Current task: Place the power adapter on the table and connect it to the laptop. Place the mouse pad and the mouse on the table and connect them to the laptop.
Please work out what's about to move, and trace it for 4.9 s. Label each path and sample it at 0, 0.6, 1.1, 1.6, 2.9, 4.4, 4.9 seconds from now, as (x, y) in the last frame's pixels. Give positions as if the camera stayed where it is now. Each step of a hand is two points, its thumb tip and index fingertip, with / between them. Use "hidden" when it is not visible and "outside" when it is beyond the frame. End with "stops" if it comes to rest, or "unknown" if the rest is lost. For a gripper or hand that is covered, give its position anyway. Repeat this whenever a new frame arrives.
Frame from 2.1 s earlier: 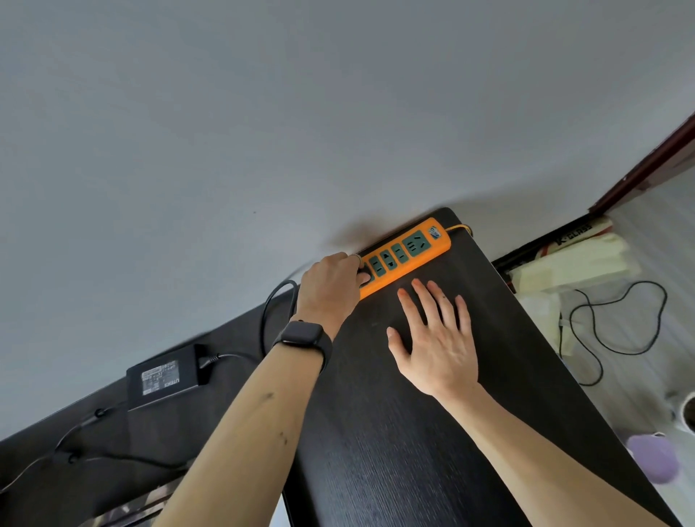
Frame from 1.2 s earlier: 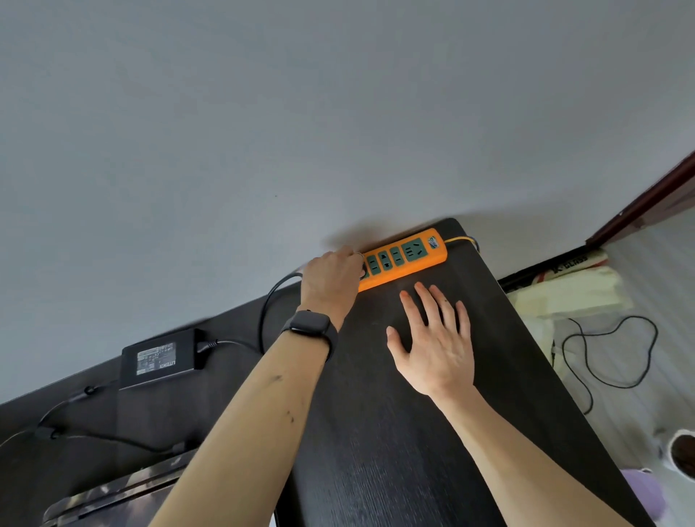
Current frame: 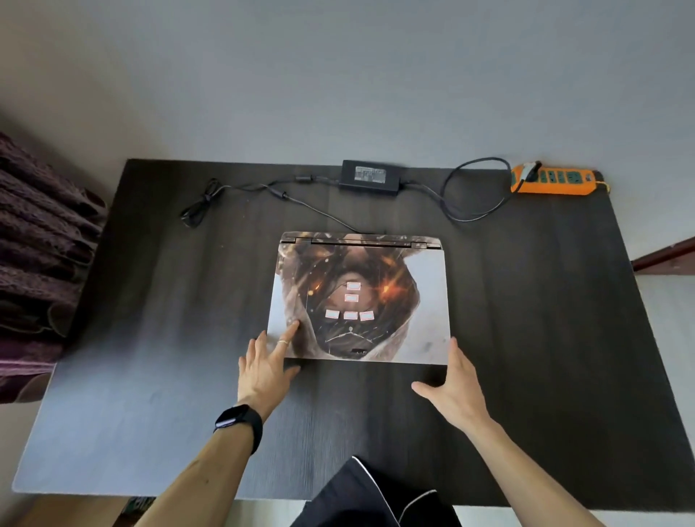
left hand: (295, 365)/(292, 320) (282, 356)/(285, 323) (285, 393)/(278, 355) outside outside outside outside
right hand: (412, 384)/(454, 339) (416, 367)/(444, 342) (425, 378)/(450, 344) outside outside outside outside

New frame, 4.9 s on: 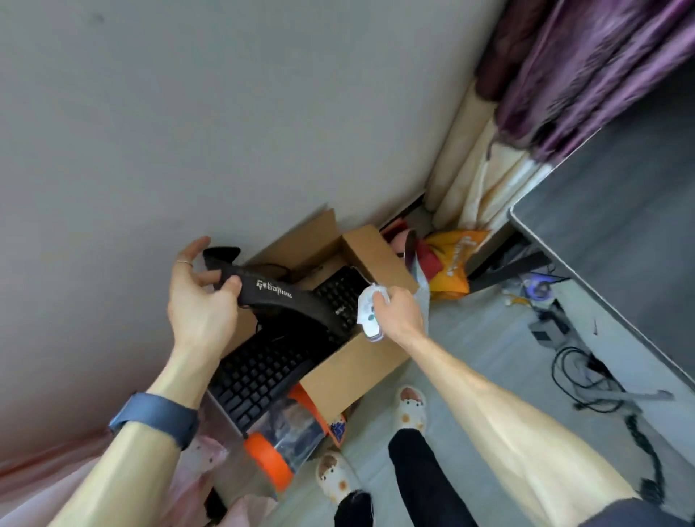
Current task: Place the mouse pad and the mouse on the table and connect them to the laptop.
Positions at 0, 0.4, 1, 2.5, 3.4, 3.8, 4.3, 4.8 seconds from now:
black mouse pad with green pattern: (277, 296) (258, 312) (324, 289) (470, 450) outside hidden hidden hidden
white wired mouse: (371, 312) (365, 289) (389, 277) outside hidden hidden hidden hidden
left hand: (238, 279)/(211, 238) (207, 307)/(221, 284) (317, 351)/(319, 317) (499, 498)/(522, 460) unknown
right hand: (381, 291)/(384, 299) (383, 265)/(374, 283) (402, 259)/(393, 266) outside unknown

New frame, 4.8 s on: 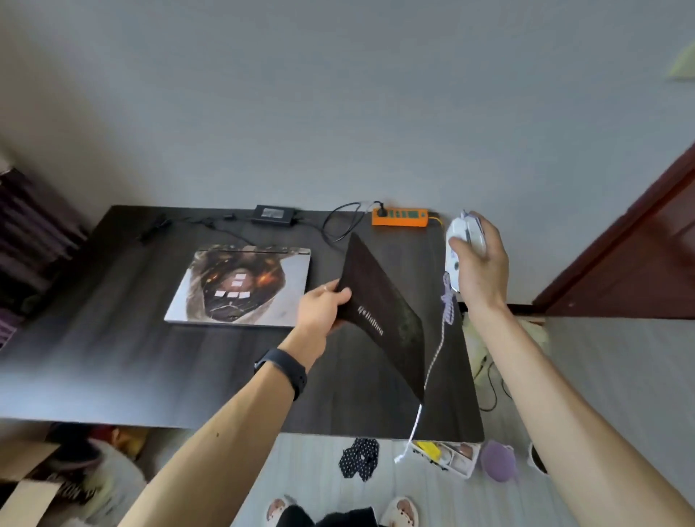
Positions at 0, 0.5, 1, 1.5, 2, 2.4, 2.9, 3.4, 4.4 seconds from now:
black mouse pad with green pattern: (386, 313) (353, 360) (352, 364) (351, 366) (375, 385) stops
white wired mouse: (464, 248) (417, 340) (398, 389) (410, 412) (443, 438) (454, 439) (461, 417) (496, 417) (428, 393)
left hand: (349, 294)/(350, 281) (303, 384)/(293, 365) (306, 391)/(293, 369) (300, 389)/(284, 360) (318, 415)/(309, 372) (341, 404)/(331, 391) (444, 336)/(448, 345) (489, 261)/(489, 267) (444, 211)/(449, 214)
right hand: (455, 240)/(465, 214) (406, 334)/(408, 315) (380, 384)/(388, 375) (393, 394)/(404, 402) (430, 416)/(438, 420) (447, 420)/(450, 423) (464, 417)/(456, 396) (503, 424)/(498, 401) (432, 398)/(448, 378)

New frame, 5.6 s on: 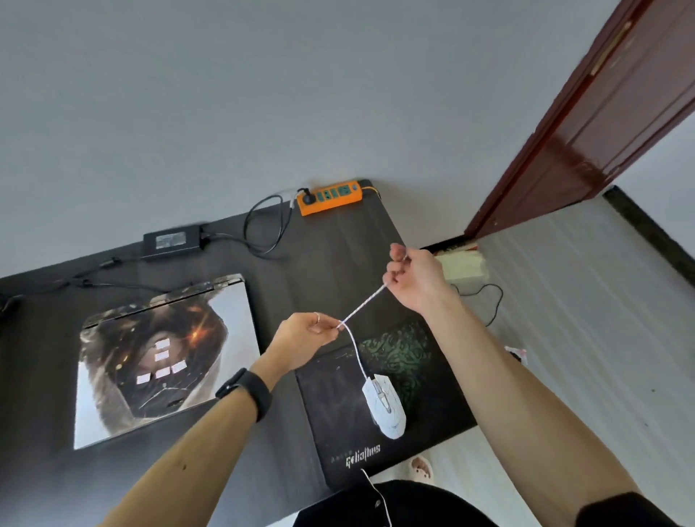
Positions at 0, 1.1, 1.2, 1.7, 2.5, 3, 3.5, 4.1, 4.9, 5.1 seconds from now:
left hand: (338, 333)/(341, 330) (323, 264)/(322, 258) (315, 259)/(315, 257) (288, 260)/(289, 256) (256, 322)/(230, 307) (254, 328)/(228, 309) stops
right hand: (405, 254)/(392, 249) (349, 275)/(340, 285) (344, 270)/(334, 281) (296, 250)/(299, 268) (284, 300)/(283, 304) (271, 309)/(270, 313) (271, 307)/(267, 311) (268, 308)/(267, 314) (271, 318)/(267, 315) (270, 315)/(267, 313)

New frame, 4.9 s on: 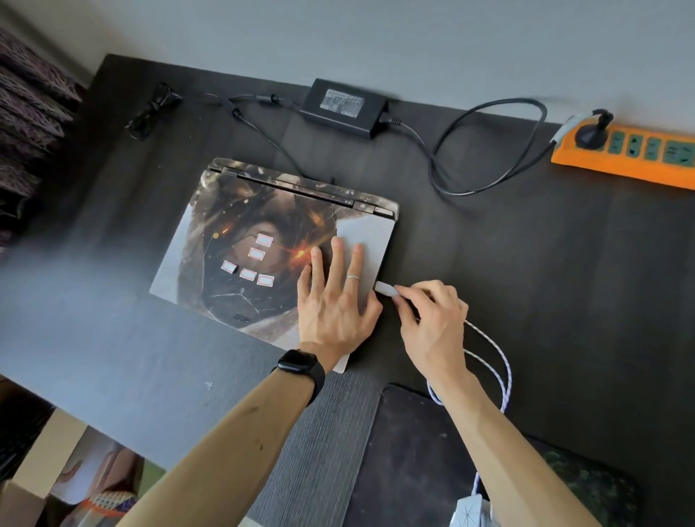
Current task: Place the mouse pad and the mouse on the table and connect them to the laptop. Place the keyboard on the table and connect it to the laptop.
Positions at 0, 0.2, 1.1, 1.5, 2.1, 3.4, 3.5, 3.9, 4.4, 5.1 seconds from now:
white wired mouse: (474, 514) (474, 514) (478, 525) outside outside stops
black wired keyboard: (20, 424) (20, 424) (20, 424) (20, 424) (20, 424) (20, 424) (20, 424) (18, 441) (33, 433) outside
left hand: (367, 292)/(352, 249) (368, 293)/(351, 250) (369, 523)/(401, 462) outside/(394, 479) outside outside outside outside outside outside
right hand: (399, 296)/(397, 288) (401, 292)/(397, 286) outside outside outside outside outside outside outside outside

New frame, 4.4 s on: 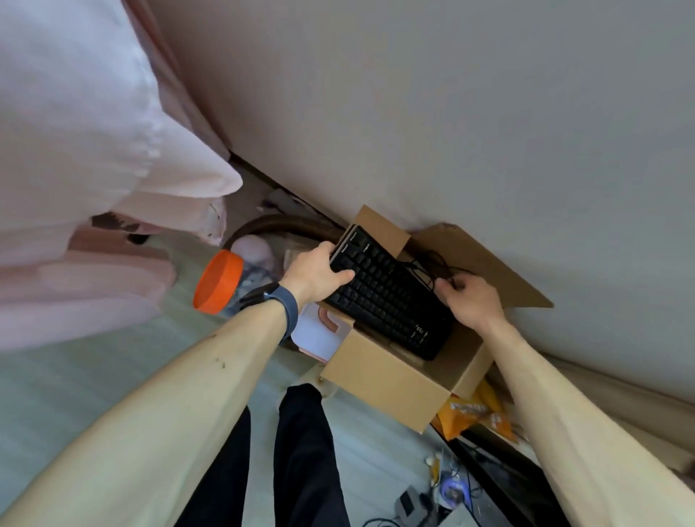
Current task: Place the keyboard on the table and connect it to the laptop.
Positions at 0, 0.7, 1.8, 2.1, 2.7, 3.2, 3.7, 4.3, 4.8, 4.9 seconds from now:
black wired keyboard: (392, 291) (447, 270) outside outside outside outside outside outside hidden hidden
left hand: (352, 270)/(338, 256) (412, 215)/(395, 183) unknown
right hand: (441, 276)/(446, 292) outside/(667, 389) unknown

